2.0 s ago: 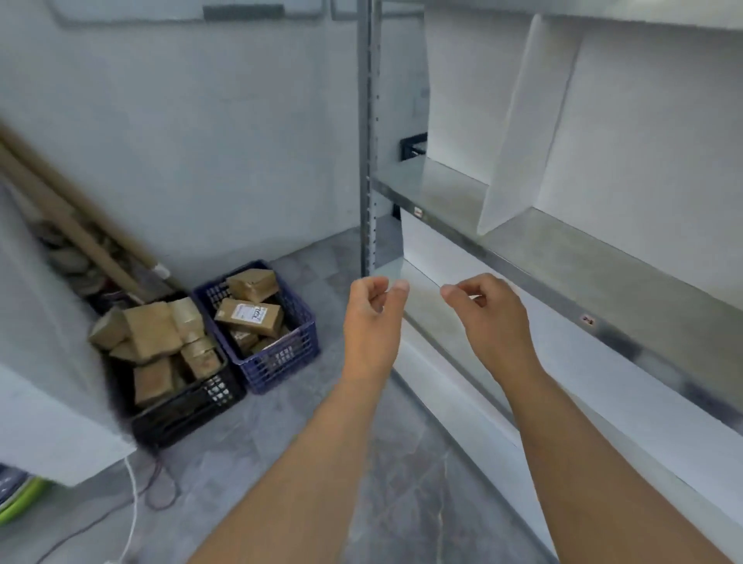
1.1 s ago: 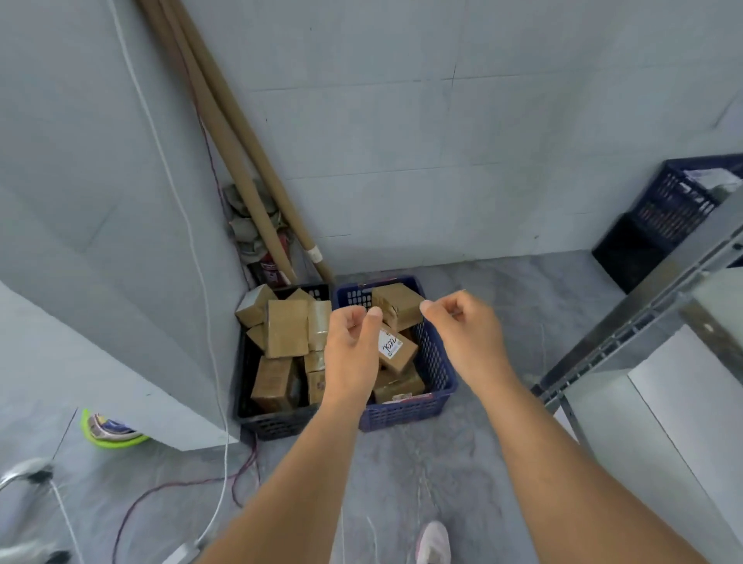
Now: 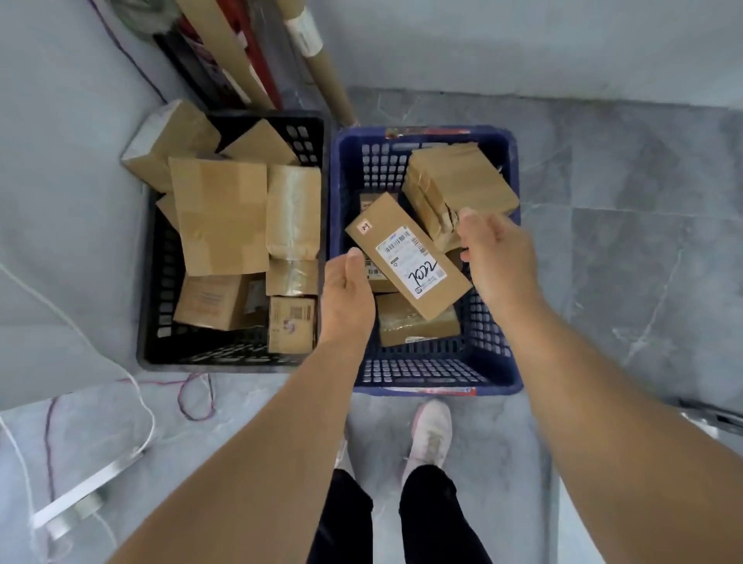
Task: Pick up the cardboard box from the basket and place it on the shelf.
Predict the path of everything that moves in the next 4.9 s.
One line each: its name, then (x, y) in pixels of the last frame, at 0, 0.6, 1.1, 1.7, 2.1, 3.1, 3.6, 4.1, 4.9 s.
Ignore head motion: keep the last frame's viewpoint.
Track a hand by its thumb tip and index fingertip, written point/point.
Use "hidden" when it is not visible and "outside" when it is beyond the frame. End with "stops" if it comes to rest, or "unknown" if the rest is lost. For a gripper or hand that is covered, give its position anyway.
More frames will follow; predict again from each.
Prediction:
tall cardboard box marked 7022: (407, 256) (403, 258) (398, 272) (403, 257) (439, 281) hidden hidden hidden hidden
left hand: (354, 249)/(360, 255) (382, 254)/(394, 273) (365, 243)/(392, 266) (355, 240)/(397, 275) (373, 265)/(422, 307) unknown
right hand: (468, 209)/(458, 240) (431, 242)/(441, 264) (411, 254)/(420, 272) (430, 231)/(419, 256) (509, 281)/(458, 296) unknown

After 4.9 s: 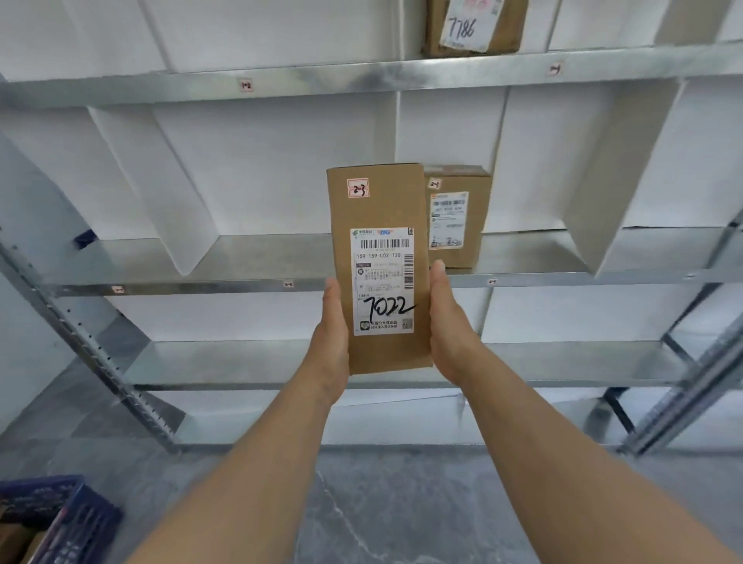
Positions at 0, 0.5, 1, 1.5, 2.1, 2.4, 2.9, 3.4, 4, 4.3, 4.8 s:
tall cardboard box marked 7022: (382, 269) (523, 251) (547, 230) (577, 213) (556, 207) (548, 206) stops
left hand: (333, 274)/(384, 276) (483, 255)/(527, 264) (511, 237)/(551, 240) (549, 227)/(566, 225) (544, 262)/(529, 228) (528, 261)/(516, 224) (526, 253)/(516, 228) (526, 252)/(519, 231) (527, 253)/(500, 224) (533, 255)/(500, 229) (456, 283)/(420, 271)
right hand: (434, 258)/(384, 273) (580, 257)/(518, 265) (595, 242)/(541, 249) (617, 218)/(573, 222) (566, 253)/(565, 229) (562, 263)/(559, 225) (557, 254)/(552, 228) (559, 254)/(554, 229) (561, 253)/(558, 228) (568, 262)/(581, 234) (472, 281)/(478, 266)

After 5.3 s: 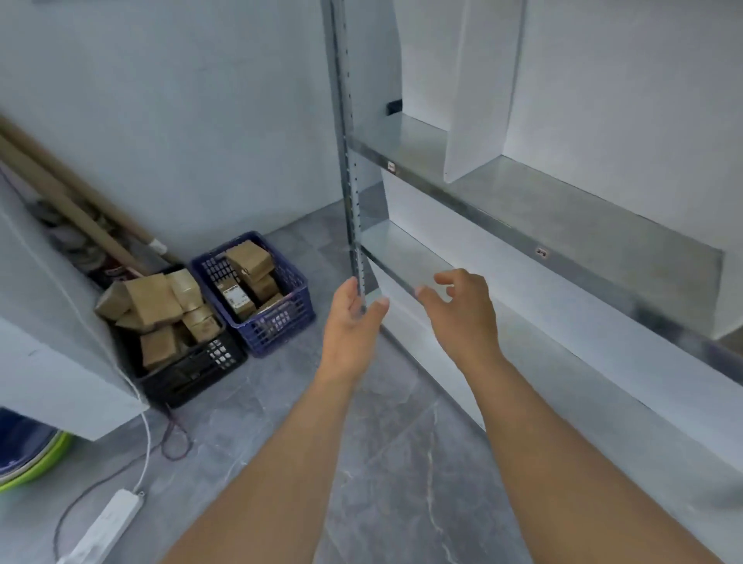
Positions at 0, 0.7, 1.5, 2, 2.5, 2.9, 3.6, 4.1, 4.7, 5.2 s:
worn cardboard box marked 7786, sticker 2-4: (248, 261) (248, 261) (248, 261) (248, 261) (249, 261) (244, 262) (239, 267) (240, 276) (251, 282) (249, 282)
left hand: (383, 296)/(353, 273) (221, 204)/(199, 203) (180, 182)/(173, 191) (210, 225)/(203, 233) (224, 242)/(228, 254) (208, 247)/(226, 254) (221, 259)/(219, 256) (217, 263)/(210, 273) (227, 273)/(220, 284) (220, 269)/(228, 284)
right hand: (421, 279)/(434, 271) (236, 194)/(246, 191) (203, 182)/(213, 183) (231, 225)/(237, 225) (246, 248)/(252, 247) (250, 230)/(248, 249) (240, 243)/(245, 241) (239, 251)/(231, 247) (253, 266)/(266, 266) (249, 257)/(243, 264)

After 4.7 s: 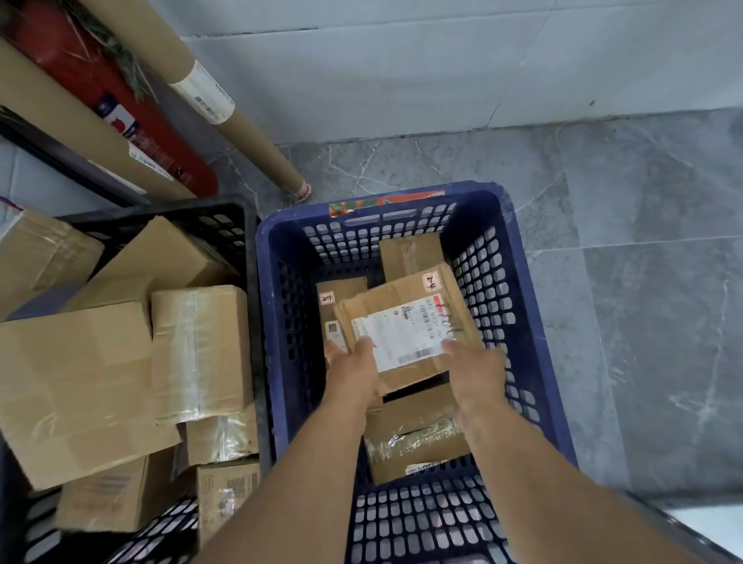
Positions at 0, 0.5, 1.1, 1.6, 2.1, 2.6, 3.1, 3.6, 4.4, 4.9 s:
worn cardboard box marked 7786, sticker 2-4: (407, 329) (403, 329) (412, 350) (505, 452) hidden hidden hidden hidden hidden hidden
left hand: (361, 337)/(330, 337) (348, 307)/(351, 330) (349, 320)/(362, 333) unknown
right hand: (444, 346)/(476, 346) (446, 309)/(420, 325) (477, 330)/(444, 344) unknown

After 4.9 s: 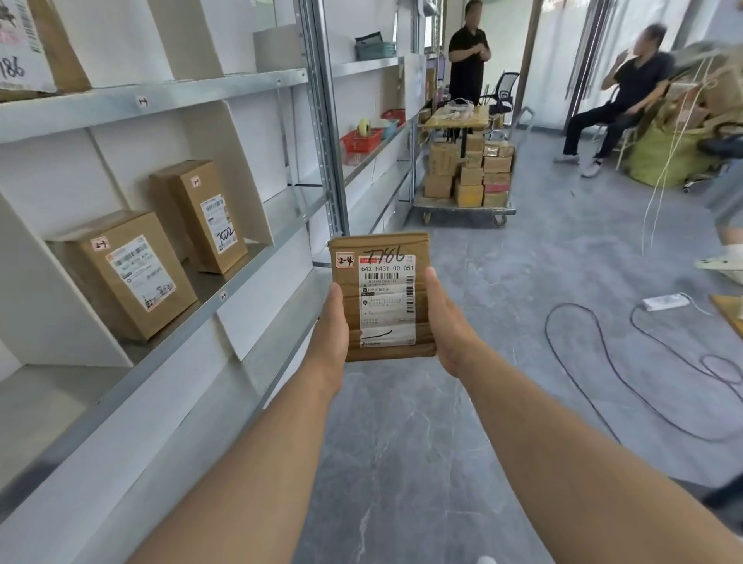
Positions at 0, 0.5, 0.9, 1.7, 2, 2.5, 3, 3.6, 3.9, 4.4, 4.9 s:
worn cardboard box marked 7786, sticker 2-4: (382, 298) (429, 204) (425, 185) (332, 166) (314, 162) (281, 179) (269, 194) (259, 195) (260, 194) (268, 189) (268, 189)
left hand: (333, 284)/(373, 286) (390, 201)/(418, 208) (394, 184)/(415, 190) (309, 167)/(316, 175) (296, 161)/(294, 173) (287, 208)/(265, 197) (274, 224)/(254, 213) (263, 229)/(245, 221) (266, 230)/(243, 220) (271, 220)/(240, 211) (298, 205)/(276, 204)
right hand: (427, 268)/(390, 284) (456, 189)/(432, 201) (445, 174)/(426, 186) (341, 152)/(326, 170) (317, 151)/(305, 171) (298, 200)/(284, 186) (287, 212)/(271, 201) (279, 211)/(266, 203) (281, 210)/(267, 199) (286, 205)/(276, 190) (305, 206)/(293, 193)

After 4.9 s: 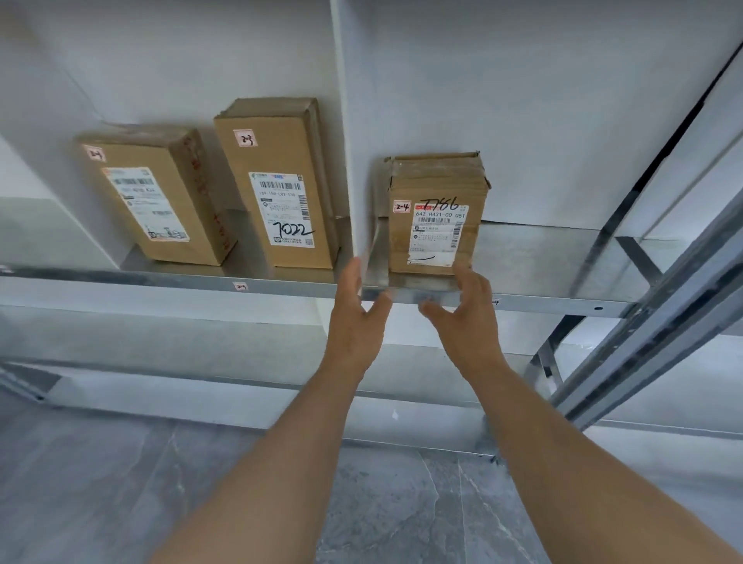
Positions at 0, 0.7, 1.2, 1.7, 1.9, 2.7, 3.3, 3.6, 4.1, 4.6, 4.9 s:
left hand: (389, 286)/(361, 252) outside outside outside outside outside outside outside outside outside outside
right hand: (420, 298)/(443, 257) outside outside outside outside outside outside outside outside outside outside

